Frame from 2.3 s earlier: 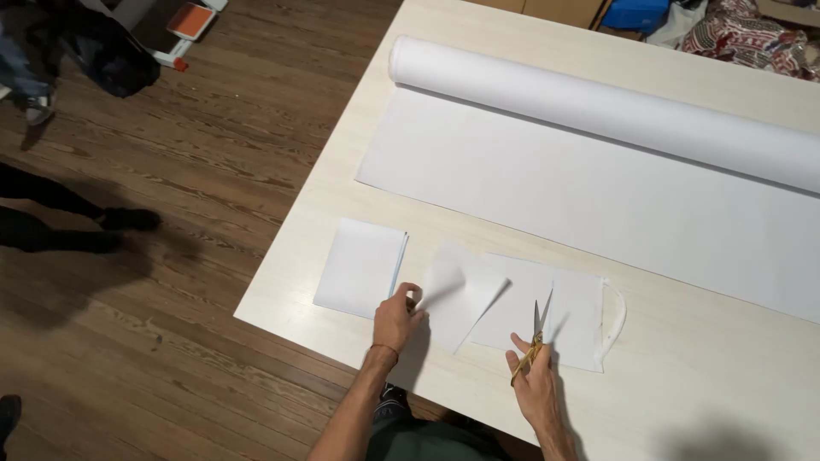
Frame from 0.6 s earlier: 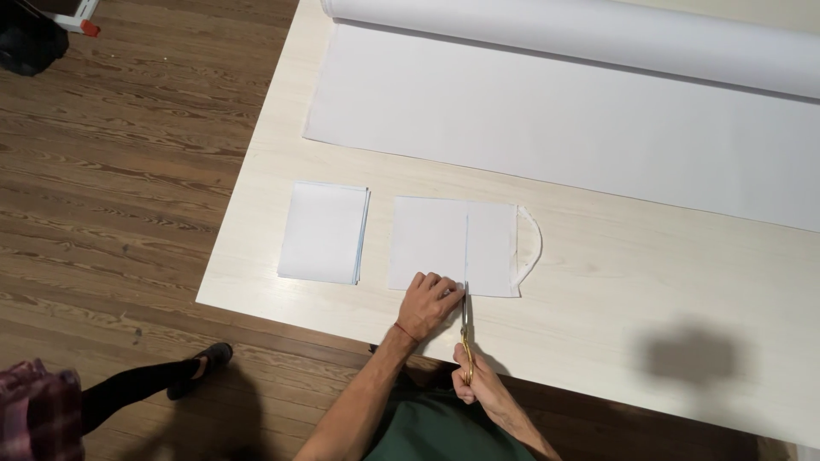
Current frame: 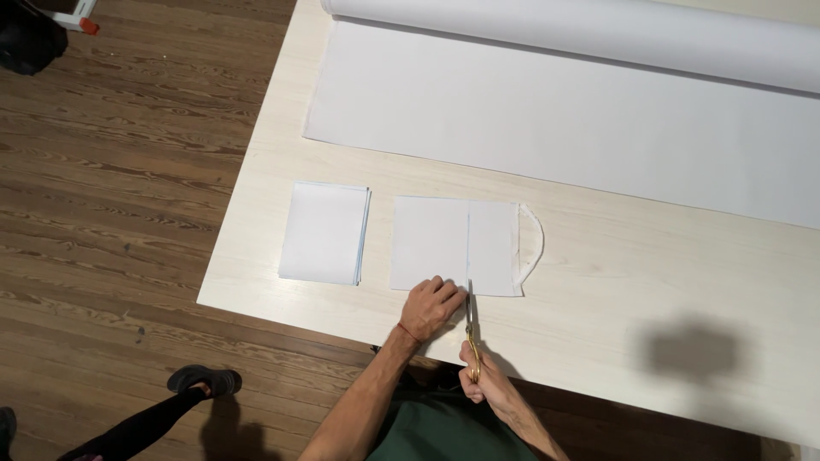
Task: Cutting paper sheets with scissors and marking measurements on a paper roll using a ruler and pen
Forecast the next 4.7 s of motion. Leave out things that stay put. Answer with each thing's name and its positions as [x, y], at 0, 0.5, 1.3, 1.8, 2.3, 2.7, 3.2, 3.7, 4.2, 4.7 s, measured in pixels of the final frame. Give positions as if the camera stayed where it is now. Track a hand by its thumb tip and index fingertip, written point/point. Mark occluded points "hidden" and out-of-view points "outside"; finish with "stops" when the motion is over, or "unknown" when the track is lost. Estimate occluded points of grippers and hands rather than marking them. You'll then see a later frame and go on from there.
gold-handled scissors: [470, 329] [469, 328] [467, 322] [470, 310] [471, 306] [471, 302] [468, 292] [469, 273] [472, 254] [484, 231]
left hand: [466, 299]/[464, 291] [460, 297]/[465, 289] [457, 303]/[462, 296] [463, 306]/[462, 304] [457, 307]/[459, 307] [475, 343]/[473, 301] [478, 351]/[470, 298] [481, 344]/[472, 295] stops
right hand: [462, 343]/[463, 365] [461, 344]/[459, 363] [458, 337]/[457, 357] [461, 324]/[451, 342] [463, 311]/[453, 332] [465, 310]/[449, 324] [457, 300]/[454, 321] [457, 287]/[458, 304] [457, 263]/[454, 279] [469, 242]/[462, 253]

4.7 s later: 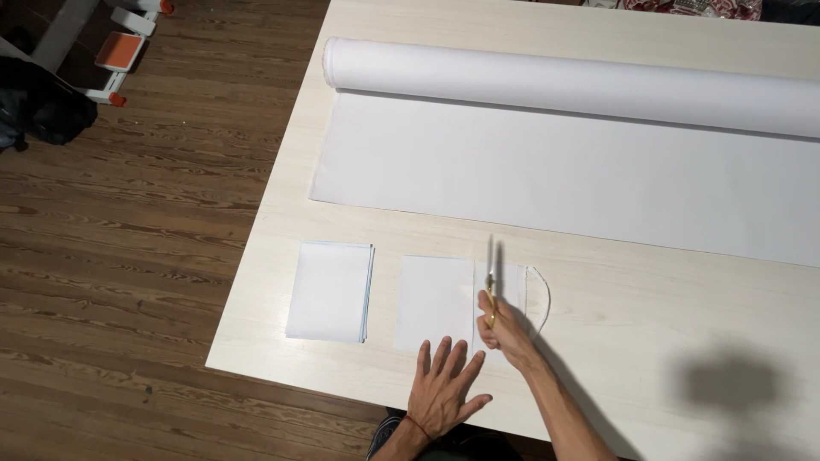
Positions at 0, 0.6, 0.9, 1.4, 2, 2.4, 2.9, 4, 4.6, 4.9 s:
gold-handled scissors: [491, 282] [518, 341] [477, 346] [410, 344] [622, 427] outside outside stops
small white paper sheet: [434, 302] [440, 302] [344, 275] [331, 287] [324, 285] [324, 285] hidden hidden hidden hidden
white paper piece with loose edge strip: [511, 289] [511, 289] [511, 289] [511, 289] [454, 271] [475, 275] [630, 300] outside stops
left hand: [491, 397]/[482, 353] [412, 325]/[399, 291] [326, 309]/[302, 296] [342, 326]/[327, 313] [472, 332]/[460, 323] [487, 316]/[485, 300] [648, 370]/[656, 346] outside outside outside
right hand: [477, 294]/[471, 304] [509, 340]/[514, 350] [492, 338]/[486, 350] [473, 320]/[469, 328] [588, 391]/[592, 379] [751, 406]/[761, 413] [746, 413]/[721, 378] outside outside outside

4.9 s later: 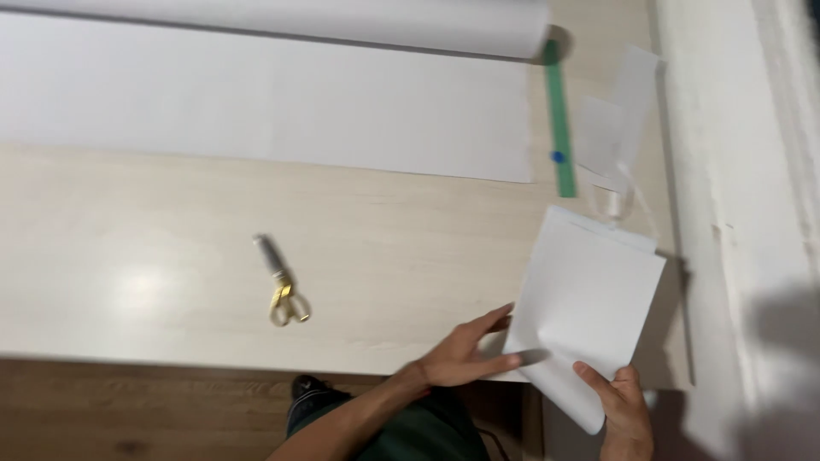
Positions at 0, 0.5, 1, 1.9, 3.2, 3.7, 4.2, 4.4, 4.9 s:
stack of small white sheets: [137, 92] [137, 92] [137, 92] [158, 94] [134, 148] [331, 419] outside outside outside
stack of long white sheets: [584, 307] [457, 314] [144, 366] outside [138, 73] [387, 309] [662, 431] outside outside
left hand: [519, 360]/[517, 302] [406, 346]/[411, 317] [205, 385]/[205, 442] [27, 250]/[38, 246] [143, 107]/[175, 104] [353, 319]/[385, 311] [588, 417]/[609, 411] [695, 444]/[708, 437] [773, 451]/outside
right hand: [579, 364]/[584, 339] [481, 347]/[505, 295] [247, 206]/[245, 206] [188, 98]/[213, 62] [201, 171]/[200, 167] [381, 415]/[391, 412] outside outside outside

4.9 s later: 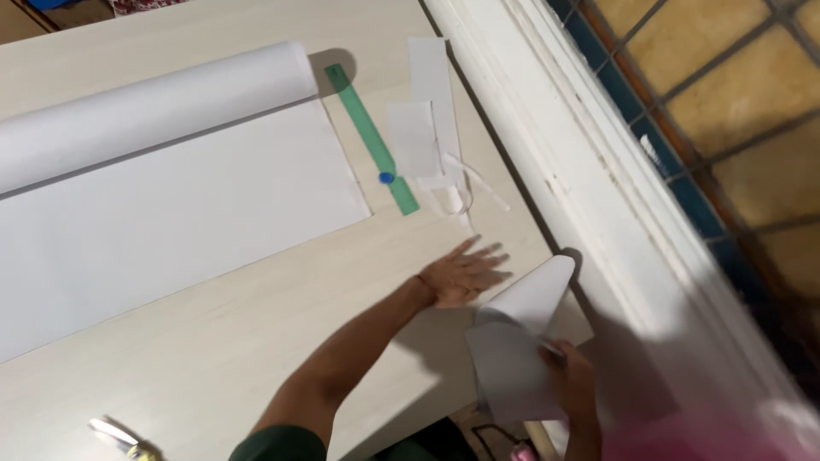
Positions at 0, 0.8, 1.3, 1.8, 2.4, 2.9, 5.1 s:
stack of small white sheets: [515, 371] [492, 290] [490, 268] [500, 269] [529, 279] [522, 257] hidden
white paper piece with loose edge strip: [413, 138] [379, 93] [362, 71] stops
stack of long white sheets: [528, 305] [470, 214] stops
long narrow white paper scrap: [433, 90] [416, 38] [401, 49] stops
left hand: [486, 292]/[508, 277] [446, 117]/[441, 92] [453, 179]/[451, 160] [481, 267]/[466, 222] [484, 265]/[481, 239] [474, 251]/[473, 226] outside
right hand: [540, 346]/[541, 343] [508, 281]/[506, 279] [505, 257]/[507, 253] [513, 254]/[517, 261] [549, 257]/[528, 243] [515, 244]/[525, 227] unknown

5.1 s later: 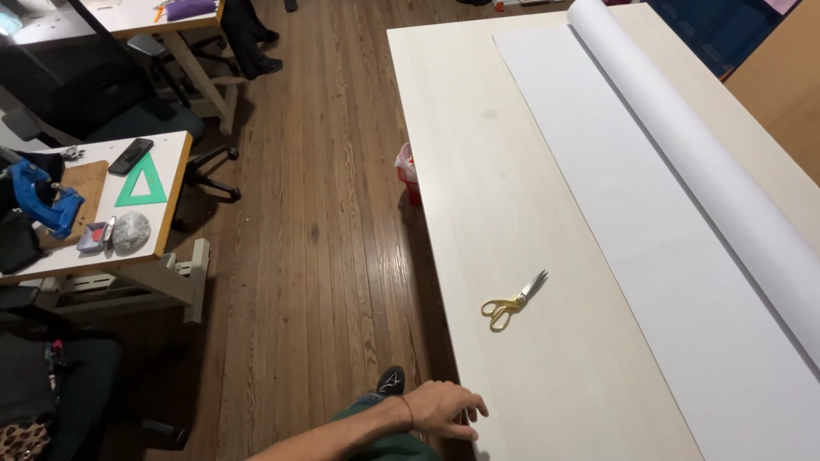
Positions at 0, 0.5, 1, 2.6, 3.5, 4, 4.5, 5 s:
gold-handled scissors: [518, 302] [518, 302] [518, 302] [544, 299] [601, 259] [589, 268] [547, 249] [502, 260]
green ruler: hidden hidden [748, 408] [524, 133] [552, 144] [541, 147] [505, 159] [473, 148]
large white paper roll: [692, 154] [692, 154] [692, 154] [692, 154] [697, 152] [686, 151] [655, 168] [612, 168]
left hand: [475, 437]/[483, 417] [479, 408]/[484, 388] [464, 372]/[472, 358] [495, 167]/[494, 161] [542, 149]/[546, 153] [527, 153]/[534, 155] [486, 170]/[502, 167] [462, 159]/[470, 160]

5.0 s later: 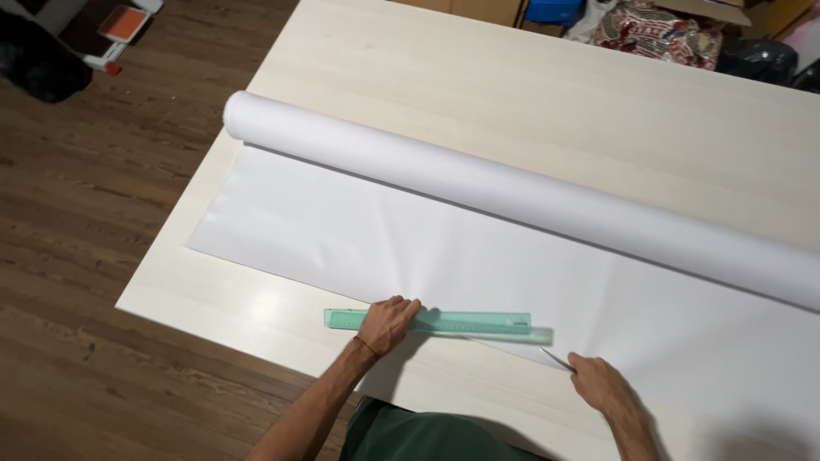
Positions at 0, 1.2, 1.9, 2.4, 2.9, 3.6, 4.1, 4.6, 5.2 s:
gold-handled scissors: [564, 365] [561, 421] [562, 425] [547, 419] [567, 364] [576, 334] hidden hidden hidden
green ruler: [428, 321] [459, 306] [501, 178] [518, 147] [504, 187] [276, 302] [199, 286] [205, 274] [213, 254]
large white paper roll: [538, 199] [527, 238] [537, 199] [514, 159] [475, 125] stops
small round blue marker: hidden hidden hidden hidden hidden [526, 309] [389, 322] [254, 334] hidden
left hand: [397, 317]/[411, 312] [431, 295]/[436, 293] [482, 182]/[490, 166] [497, 149]/[500, 147] [493, 194]/[483, 172] [284, 335]/[260, 307] [199, 316]/[188, 281] [203, 287]/[204, 255] [204, 272]/[224, 235]
right hand: [581, 373]/[582, 377] [565, 433]/[572, 428] [556, 431]/[562, 426] [547, 407]/[549, 397] [561, 373]/[570, 357] [509, 301]/[509, 315] [280, 357]/[289, 352] [231, 353]/[233, 326] [218, 328]/[216, 314]

